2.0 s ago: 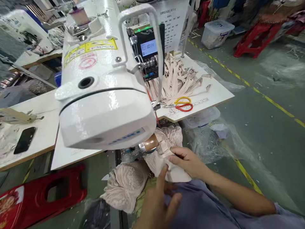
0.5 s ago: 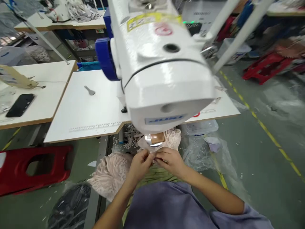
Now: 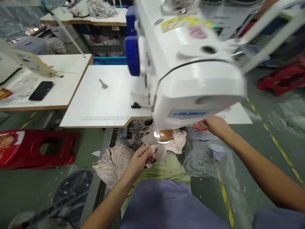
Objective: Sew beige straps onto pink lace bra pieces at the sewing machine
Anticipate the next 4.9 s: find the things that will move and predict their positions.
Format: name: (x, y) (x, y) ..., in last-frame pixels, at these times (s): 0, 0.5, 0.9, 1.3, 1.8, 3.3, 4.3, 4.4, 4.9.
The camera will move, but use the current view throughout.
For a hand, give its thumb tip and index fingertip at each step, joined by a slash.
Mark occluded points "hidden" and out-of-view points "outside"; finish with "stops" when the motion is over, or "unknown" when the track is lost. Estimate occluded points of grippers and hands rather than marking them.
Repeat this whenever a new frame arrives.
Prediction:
red and yellow scissors: (200, 125) (172, 165) (173, 166) (166, 168) (166, 166) hidden hidden hidden hidden
pink lace bra piece: (162, 145) (157, 146) (156, 146) (154, 145) (153, 145) (163, 150) (157, 142) stops
left hand: (155, 149)/(153, 157) (153, 149)/(152, 157) (150, 153)/(152, 159) (149, 150)/(148, 159) (146, 149)/(144, 160) (177, 194)/(162, 150) (168, 151)/(163, 134) stops
right hand: (197, 122)/(196, 120) (176, 167)/(171, 159) (178, 167)/(172, 160) (173, 175)/(166, 162) (171, 167)/(166, 160) (174, 141)/(173, 145) unknown

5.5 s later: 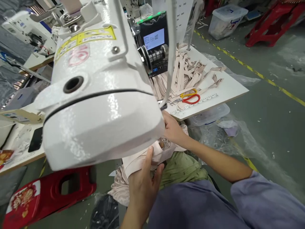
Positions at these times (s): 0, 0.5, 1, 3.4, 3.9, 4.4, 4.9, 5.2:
pink lace bra piece: (152, 153) (152, 149) (149, 148) (188, 132) (173, 135) stops
pink lace bra piece: hidden hidden hidden hidden (130, 184) (171, 192) (186, 174) (180, 169)
left hand: (159, 164)/(150, 148) (160, 163)/(142, 147) (163, 164)/(145, 145) (138, 162)/(142, 154) (118, 199)/(120, 206) (159, 175)/(161, 179) (176, 158)/(175, 164) (171, 158)/(173, 164)
right hand: (152, 125)/(152, 124) (163, 135)/(163, 137) (165, 148)/(169, 147) (236, 117)/(223, 118) (160, 165)/(160, 163) (169, 213)/(175, 210) (176, 91)/(177, 90) (174, 84)/(174, 86)

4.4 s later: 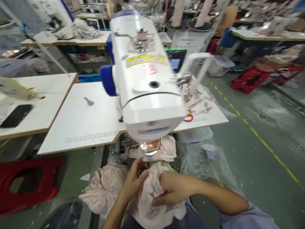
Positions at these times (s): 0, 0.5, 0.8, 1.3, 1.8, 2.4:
pink lace bra piece: (156, 194) (172, 181) (167, 175) (169, 171) (172, 172) (165, 162)
beige strap: hidden hidden (178, 101) (183, 107) (175, 141) (165, 140)
left hand: (150, 175)/(149, 181) (169, 160)/(165, 169) (164, 161)/(163, 168) (167, 162)/(169, 155) (175, 163)/(174, 162) (158, 154)/(162, 148)
right hand: (158, 204)/(161, 207) (178, 106)/(178, 105) (177, 100)/(176, 102) (185, 105)/(182, 106) (177, 144)/(176, 143) (167, 135)/(168, 136)

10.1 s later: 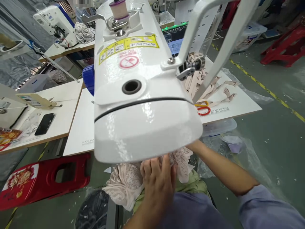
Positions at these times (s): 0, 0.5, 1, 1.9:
pink lace bra piece: (176, 162) (180, 165) (174, 162) (167, 163)
left hand: (170, 163)/(167, 149) (171, 162)/(170, 146) (162, 162)/(158, 148) (151, 151)/(147, 152)

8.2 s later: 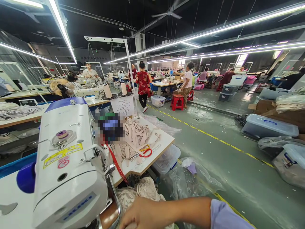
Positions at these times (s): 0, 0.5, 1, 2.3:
pink lace bra piece: (133, 196) (133, 196) outside (132, 198)

